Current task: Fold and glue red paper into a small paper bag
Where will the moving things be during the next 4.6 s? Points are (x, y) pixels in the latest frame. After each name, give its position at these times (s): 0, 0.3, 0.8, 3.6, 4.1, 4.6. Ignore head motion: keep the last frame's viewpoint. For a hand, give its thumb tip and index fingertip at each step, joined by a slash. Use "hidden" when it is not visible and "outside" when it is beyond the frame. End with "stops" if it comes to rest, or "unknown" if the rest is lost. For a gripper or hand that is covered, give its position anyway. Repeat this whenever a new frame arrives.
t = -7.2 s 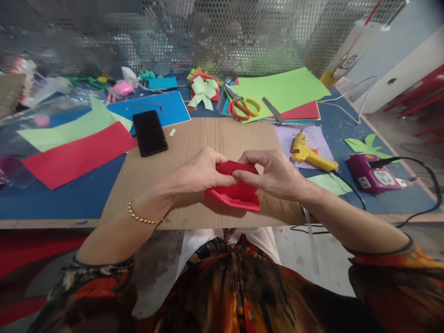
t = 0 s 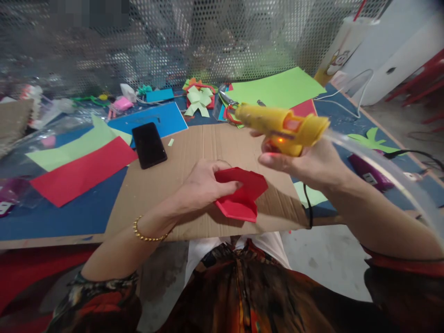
folded red paper bag: (240, 193) (235, 178) (234, 174) (244, 188) stops
yellow hot glue gun: (282, 143) (349, 117) (343, 160) hidden (318, 130) (295, 130)
left hand: (241, 186)/(240, 185) (235, 171)/(236, 171) (232, 164)/(229, 167) (244, 174)/(243, 179) (244, 176)/(243, 175) (249, 176)/(240, 168)

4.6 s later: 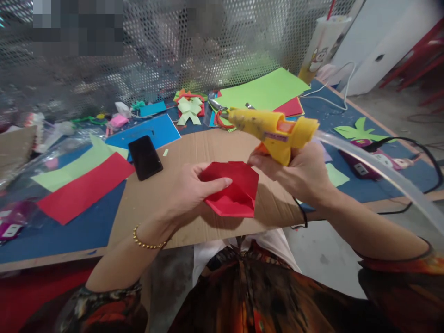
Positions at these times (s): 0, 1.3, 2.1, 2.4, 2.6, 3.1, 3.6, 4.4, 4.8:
folded red paper bag: (232, 189) (224, 179) (227, 182) (231, 175) (232, 174) (232, 173) (232, 172) (231, 169) (232, 167)
yellow hot glue gun: (275, 131) (290, 152) stops
left hand: (237, 178)/(231, 172) (228, 174)/(226, 169) (225, 153)/(225, 169) (222, 161)/(219, 171) (227, 163)/(221, 170) (224, 164)/(222, 170) (228, 163)/(221, 169) (225, 163)/(221, 163) (218, 161)/(221, 150)
right hand: (244, 154)/(255, 163) (223, 166)/(239, 170) (221, 171)/(242, 174) (224, 165)/(237, 169) (225, 164)/(237, 168) (225, 162)/(241, 166) (230, 157)/(239, 160) (235, 158)/(239, 153) (235, 153)/(239, 148)

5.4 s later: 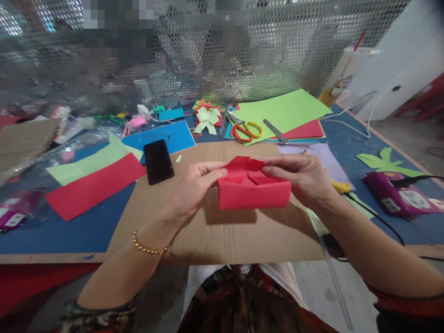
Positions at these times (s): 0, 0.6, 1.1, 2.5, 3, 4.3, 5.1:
folded red paper bag: (252, 184) (248, 187) (249, 188) (249, 192) (248, 198) (245, 193) (247, 193)
left hand: (238, 175)/(240, 166) (238, 172)/(238, 164) (237, 174)/(237, 168) (242, 173)/(240, 170) (238, 178)/(245, 178) (232, 172)/(233, 175) (236, 174)/(236, 170)
right hand: (257, 171)/(259, 164) (260, 172)/(256, 163) (263, 170)/(255, 166) (252, 172)/(250, 168) (243, 185)/(247, 191) (251, 179)/(267, 192) (251, 178)/(266, 190)

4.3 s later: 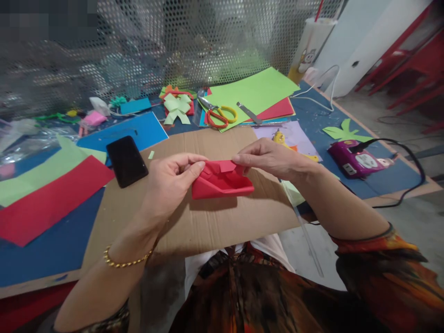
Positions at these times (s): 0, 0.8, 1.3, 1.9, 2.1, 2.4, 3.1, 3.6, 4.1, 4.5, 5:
folded red paper bag: (222, 180) (223, 180) (223, 179) (222, 180) (223, 180) (222, 180) (222, 178) (221, 184) (221, 185) (220, 188) (217, 190)
left hand: (206, 162)/(209, 164) (210, 163)/(211, 159) (196, 153)/(205, 152) (201, 162)/(210, 161) (201, 162)/(212, 162) (202, 163)/(211, 162) (203, 162)/(211, 150) (214, 160)/(212, 161) (211, 164)/(214, 162) (213, 170)/(214, 166) (212, 176)/(214, 170)
right hand: (224, 165)/(243, 176) (224, 164)/(242, 175) (223, 161)/(244, 175) (222, 162)/(244, 175) (222, 162)/(245, 175) (222, 163)/(242, 175) (224, 161)/(242, 174) (223, 166)/(239, 177) (226, 168)/(243, 180) (229, 168)/(242, 182) (224, 174)/(242, 185)

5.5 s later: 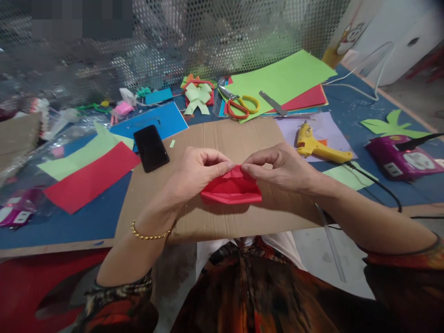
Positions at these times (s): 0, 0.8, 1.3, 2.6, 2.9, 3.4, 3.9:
left hand: (238, 166)/(233, 171) (233, 159)/(229, 167) stops
right hand: (238, 168)/(253, 183) (247, 164)/(256, 176) (247, 149)/(253, 169) (235, 157)/(255, 177) (241, 149)/(257, 176) (238, 153)/(253, 171) (237, 151)/(263, 173)

